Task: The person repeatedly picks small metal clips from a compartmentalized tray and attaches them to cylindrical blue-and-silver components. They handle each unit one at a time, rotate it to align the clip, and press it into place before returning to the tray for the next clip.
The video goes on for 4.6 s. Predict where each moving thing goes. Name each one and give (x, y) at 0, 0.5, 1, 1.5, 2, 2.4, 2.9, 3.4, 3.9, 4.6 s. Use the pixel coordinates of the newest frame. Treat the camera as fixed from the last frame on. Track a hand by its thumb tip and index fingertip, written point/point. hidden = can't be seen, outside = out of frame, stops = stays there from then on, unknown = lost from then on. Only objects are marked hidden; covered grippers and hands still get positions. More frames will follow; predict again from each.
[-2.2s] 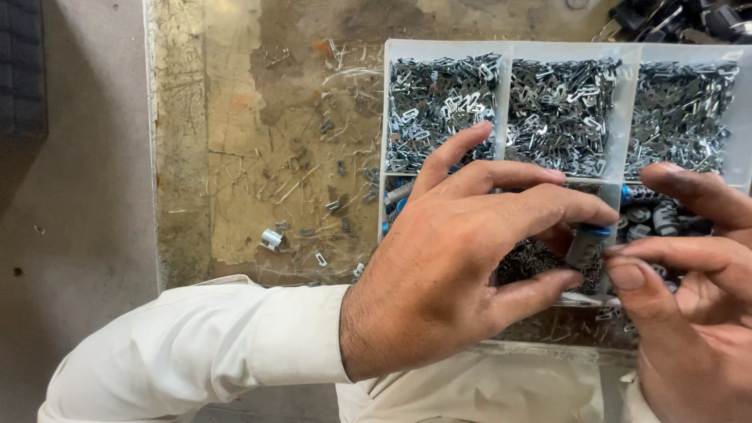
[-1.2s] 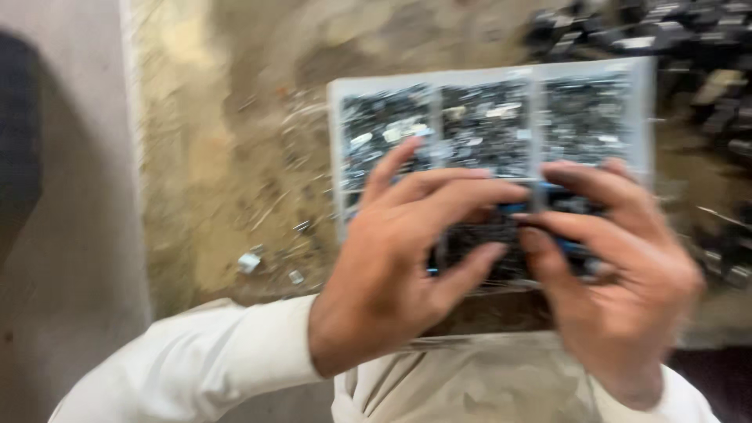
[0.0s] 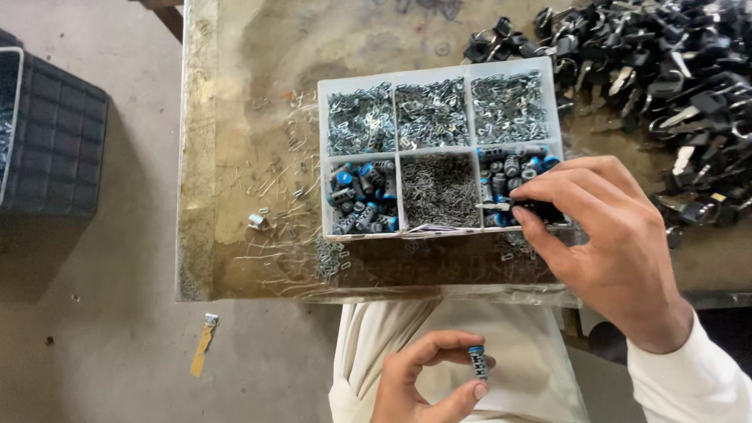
blue-capped silver lock cylinder: (478, 363) (450, 346) (412, 320) (435, 317) (436, 320) (392, 315) (371, 316) (421, 320) (412, 314) (418, 309)
left hand: (481, 388)/(475, 343) (457, 366)/(451, 323) (420, 339)/(409, 299) (440, 342)/(430, 298) (440, 342)/(435, 297) (398, 335)/(388, 295) (382, 332)/(366, 297) (426, 342)/(418, 297) (418, 336)/(409, 295) (426, 331)/(415, 290)
right hand: (522, 212)/(527, 189) (549, 264)/(550, 248) (446, 299)/(444, 273) (460, 321)/(464, 303) (454, 323)/(454, 304) (404, 301)/(394, 272) (405, 308)/(402, 289) (437, 321)/(437, 303) (438, 285)/(422, 260) (451, 314)/(446, 298)

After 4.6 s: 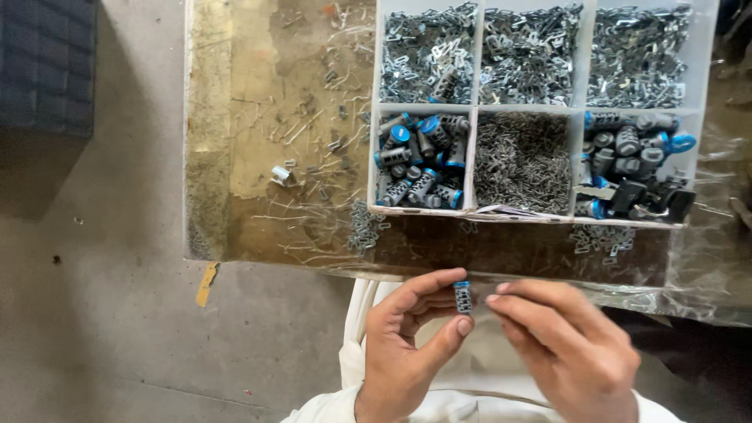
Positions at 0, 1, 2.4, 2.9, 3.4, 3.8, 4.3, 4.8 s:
blue-capped silver lock cylinder: (463, 298) (475, 307) (489, 307) (492, 307) (501, 309) (501, 310) (501, 312) (464, 299)
left hand: (471, 325)/(460, 276) (481, 335)/(474, 280) (494, 334)/(488, 281) (494, 334)/(486, 283) (504, 337)/(495, 287) (506, 338)/(499, 285) (500, 338)/(497, 285) (466, 327)/(459, 275)
right hand: (503, 309)/(503, 292) (494, 321)/(488, 295) (510, 321)/(518, 304) (589, 279)/(596, 258) (576, 292)/(585, 269) (527, 319)/(536, 300) (517, 328)/(527, 312) (497, 313)/(485, 284)

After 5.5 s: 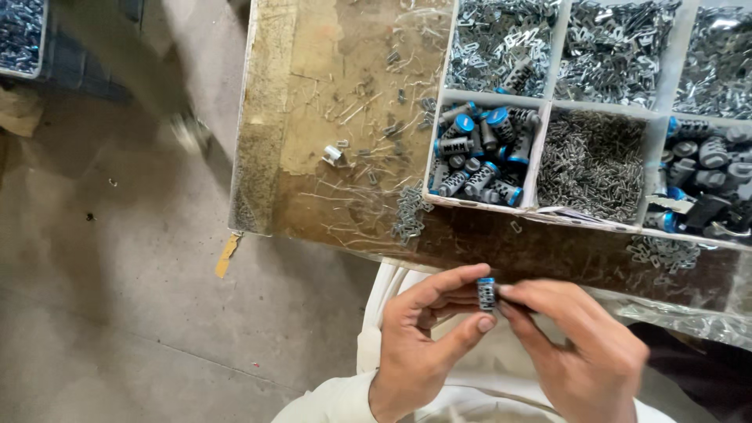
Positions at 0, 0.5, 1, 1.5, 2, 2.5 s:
blue-capped silver lock cylinder: (486, 295) (507, 298) (544, 319) (527, 335) (527, 319) (566, 340)
bunch of black-headed keys: (712, 213) (712, 213) (712, 213) (742, 313) (616, 335) (604, 331)
left hand: (490, 322)/(480, 269) (509, 324)/(506, 269) (541, 333)/(542, 301) (528, 353)/(523, 321) (529, 336)/(528, 309) (543, 354)/(544, 331)
right hand: (510, 308)/(519, 288) (532, 311)/(534, 294) (549, 324)/(563, 295) (683, 284)/(691, 257) (606, 325)/(599, 303) (513, 272)/(510, 240)

